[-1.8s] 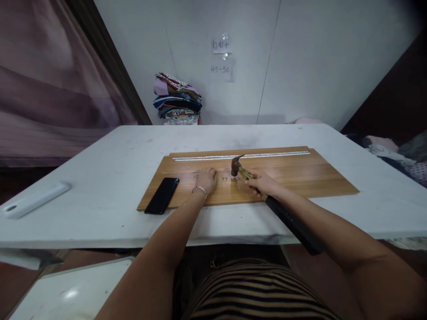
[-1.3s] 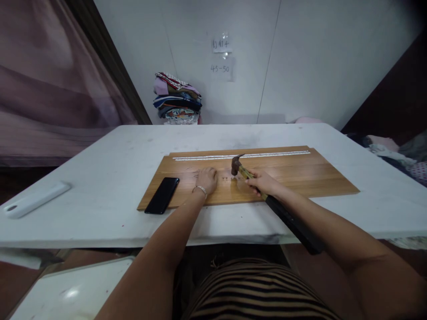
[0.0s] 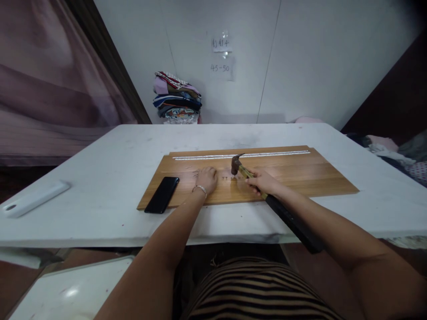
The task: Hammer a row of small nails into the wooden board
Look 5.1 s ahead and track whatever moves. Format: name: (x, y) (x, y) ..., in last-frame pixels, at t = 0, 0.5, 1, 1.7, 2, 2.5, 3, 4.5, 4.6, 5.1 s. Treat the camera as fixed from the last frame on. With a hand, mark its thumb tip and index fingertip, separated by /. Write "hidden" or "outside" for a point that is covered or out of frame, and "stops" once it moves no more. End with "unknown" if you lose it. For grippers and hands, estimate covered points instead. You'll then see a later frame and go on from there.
claw hammer with black and yellow handle: (265, 196) (265, 197) (256, 189) (204, 198) stops
left hand: (215, 174)/(217, 176) (215, 174)/(217, 176) (230, 157)/(232, 166) (224, 161)/(225, 169) (228, 164)/(227, 174) (232, 167)/(230, 177) stops

